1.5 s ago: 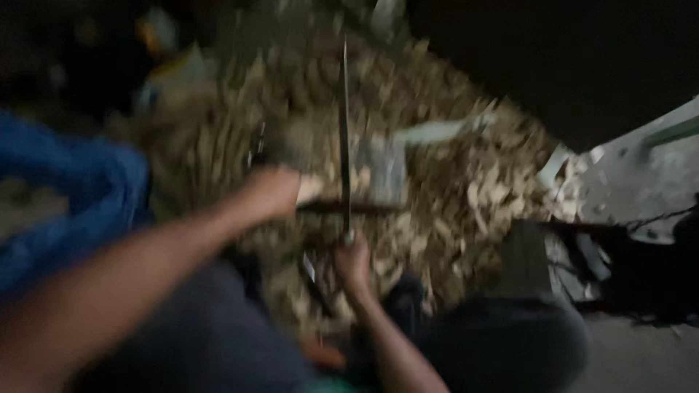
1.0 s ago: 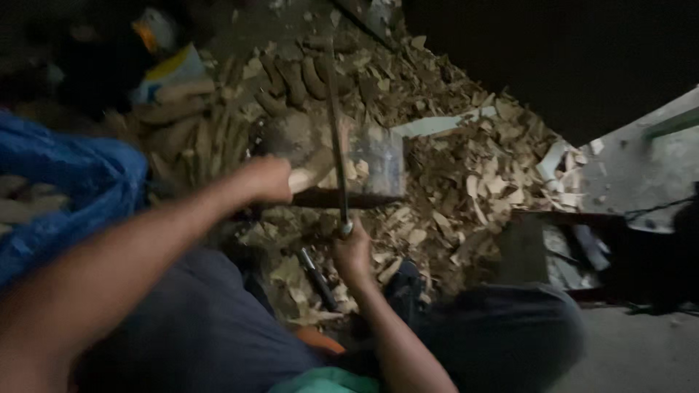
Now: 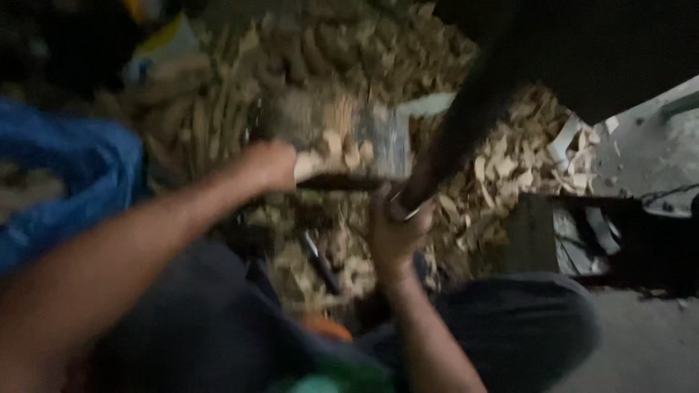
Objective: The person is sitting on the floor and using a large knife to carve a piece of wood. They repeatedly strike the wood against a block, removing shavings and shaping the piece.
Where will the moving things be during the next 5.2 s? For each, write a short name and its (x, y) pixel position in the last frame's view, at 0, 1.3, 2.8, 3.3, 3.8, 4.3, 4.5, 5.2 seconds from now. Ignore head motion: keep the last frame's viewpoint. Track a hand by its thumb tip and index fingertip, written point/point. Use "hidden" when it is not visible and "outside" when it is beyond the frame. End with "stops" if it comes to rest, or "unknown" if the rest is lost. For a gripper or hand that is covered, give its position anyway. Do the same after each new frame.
large long-bladed knife: (464, 115) (345, 143) (358, 145) (413, 112) (435, 108) (438, 105) (335, 133) (343, 121)
curved wooden handle with metal ferrule: (303, 166) (301, 172) (296, 149) (300, 149) (299, 148) (301, 145) (301, 153) (304, 144)
left hand: (289, 183)/(286, 171) (286, 187)/(277, 177) (263, 157)/(285, 135) (269, 144)/(272, 142) (271, 145)/(271, 146) (272, 150)/(274, 145) (269, 148)/(271, 147) (270, 142)/(272, 143)
right hand: (381, 206)/(388, 202) (336, 215)/(344, 218) (348, 225)/(353, 221) (365, 214)/(369, 213) (371, 223)/(381, 218) (375, 217)/(382, 216) (346, 216)/(355, 201) (355, 222)/(355, 205)

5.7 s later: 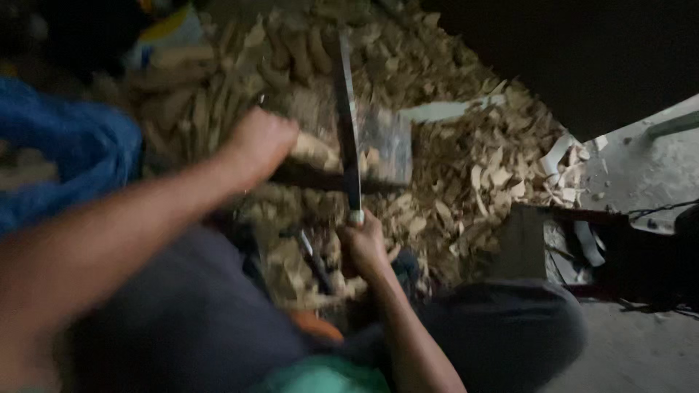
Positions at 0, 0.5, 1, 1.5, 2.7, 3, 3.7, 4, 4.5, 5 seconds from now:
large long-bladed knife: (348, 142) (350, 134) (350, 136) hidden (354, 135) (358, 136) (336, 133) (460, 119) (397, 102) (375, 80)
curved wooden handle with metal ferrule: (305, 146) (307, 146) (314, 154) (297, 138) (292, 134) (291, 133) (296, 154) (299, 149) (305, 146) (303, 131)
left hand: (274, 150)/(278, 141) (285, 151)/(285, 149) (291, 150)/(293, 151) (266, 134)/(269, 130) (282, 164)/(274, 141) (289, 160)/(279, 131) (288, 170)/(294, 150) (285, 167)/(277, 156) (290, 166)/(282, 161) (293, 150)/(277, 145)
right hand: (346, 235)/(350, 236) (350, 237)/(350, 227) (346, 224)/(349, 217) (356, 199)/(358, 204) (338, 219)/(349, 218) (345, 224)/(352, 208) (342, 223)/(346, 198) (373, 200)/(374, 196) (376, 200)/(377, 204) (368, 196)/(364, 177)

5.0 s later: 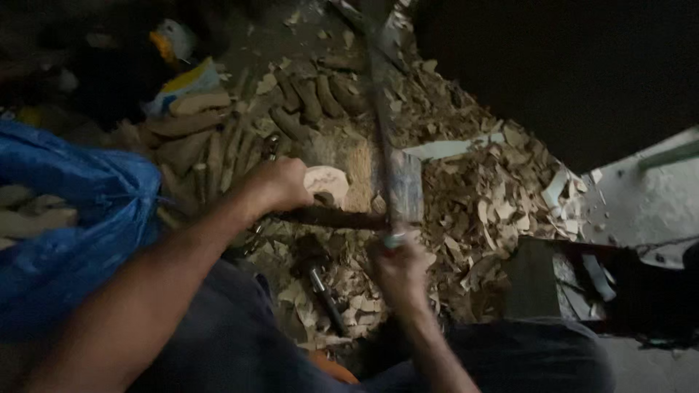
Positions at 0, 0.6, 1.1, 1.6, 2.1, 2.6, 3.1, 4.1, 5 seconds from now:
large long-bladed knife: (383, 136) (445, 146) (414, 127) (363, 180) (517, 173) (376, 170) (345, 191) (344, 195) (422, 167)
curved wooden handle with metal ferrule: (315, 180) (314, 175) (310, 171) (306, 180) (307, 187) (307, 194) stops
left hand: (306, 198)/(289, 193) (313, 188)/(294, 179) (306, 192)/(293, 173) (292, 195)/(296, 180) (282, 201)/(290, 183) (283, 190)/(287, 188) (286, 200)/(291, 193) (292, 197)/(302, 192) (278, 198)/(299, 186)
right hand: (377, 243)/(374, 224) (402, 234)/(405, 242) (395, 231)/(397, 232) (361, 274)/(366, 273) (405, 233)/(412, 237) (377, 274)/(379, 267) (363, 297)/(368, 286) (365, 282)/(369, 276) (391, 280)/(399, 274)

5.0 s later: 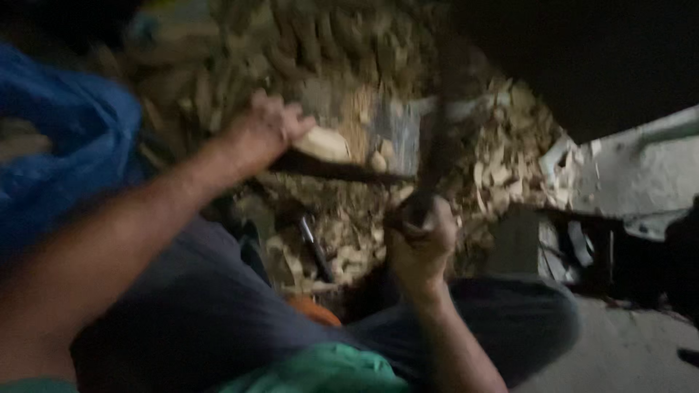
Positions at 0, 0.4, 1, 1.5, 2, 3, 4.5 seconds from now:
large long-bladed knife: (439, 115) (357, 126) (354, 131) (360, 121) (363, 123) (369, 128) (388, 111)
curved wooden handle with metal ferrule: (312, 139) (316, 123) (306, 140) (309, 141) (318, 134) (316, 140) (305, 149)
left hand: (282, 134)/(306, 123) (299, 111)/(289, 132) (289, 147)/(290, 138) (292, 148)/(296, 142) (295, 144)/(300, 132) (291, 156)/(293, 147) (287, 181)/(299, 146)
right hand: (391, 228)/(400, 223) (365, 238)/(369, 236) (356, 212)/(357, 206) (355, 222)/(355, 214) (378, 200)/(381, 201) (379, 226)/(382, 203) (366, 220)/(372, 208)

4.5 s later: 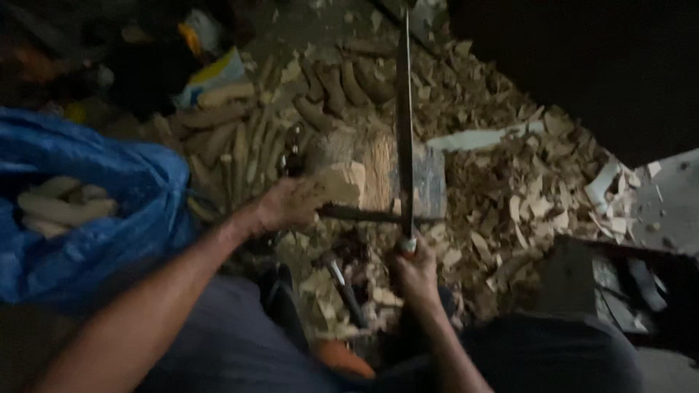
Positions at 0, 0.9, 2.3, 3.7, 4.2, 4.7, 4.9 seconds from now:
large long-bladed knife: (405, 147) (399, 161) (490, 145) hidden (381, 168) (363, 144) (363, 144)
curved wooden handle with metal ferrule: (328, 189) (338, 184) (324, 183) (329, 178) (346, 171) (353, 212) (353, 208)
left hand: (311, 221)/(323, 185) (325, 184)/(335, 205) (303, 196)/(315, 177) (306, 189)/(310, 178) (335, 207)/(321, 198) (326, 240)/(334, 200) (318, 218)/(327, 181)
right hand: (391, 256)/(396, 243) (383, 246)/(389, 240) (428, 235)/(439, 249) (388, 234)/(392, 236) (384, 234)/(395, 222) (394, 222)/(403, 180) (383, 233)/(392, 186)

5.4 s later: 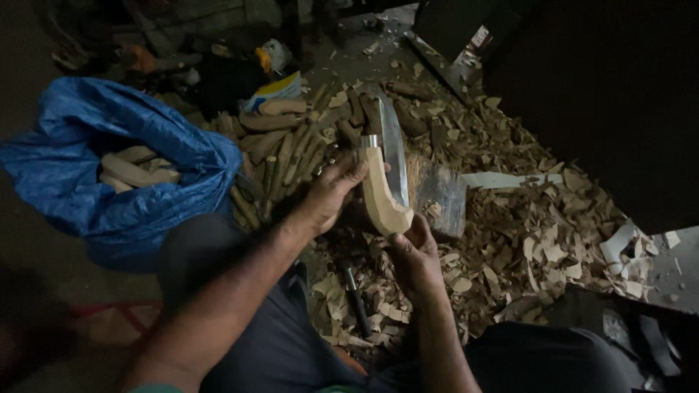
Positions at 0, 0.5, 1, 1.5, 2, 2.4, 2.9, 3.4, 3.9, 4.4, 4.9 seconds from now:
large long-bladed knife: (398, 170) (398, 170) (409, 183) (404, 171) (398, 173) (401, 162) (417, 168) (396, 181) (398, 189) (410, 186) (390, 191)
curved wooden handle with metal ferrule: (379, 192) (365, 187) (361, 172) (369, 178) (371, 183) (380, 184) (395, 194) (383, 224) (367, 222) (361, 220) (361, 217)
left hand: (361, 168)/(377, 158) (358, 183)/(347, 157) (374, 177)/(361, 145) (381, 190)/(379, 169) (384, 192)/(381, 178) (385, 194)/(385, 173) (400, 206)/(393, 181) (390, 253)/(389, 237) (350, 225)/(352, 208) (371, 229)/(341, 215) (370, 230)/(354, 218)
right hand: (396, 235)/(400, 206) (381, 242)/(405, 217) (398, 256)/(405, 241) (393, 257)/(397, 250) (389, 255)/(394, 247) (391, 250)/(400, 240) (397, 256)/(403, 250) (385, 258)/(391, 243) (381, 269)/(399, 254) (383, 274)/(386, 266) (379, 268)/(383, 260)

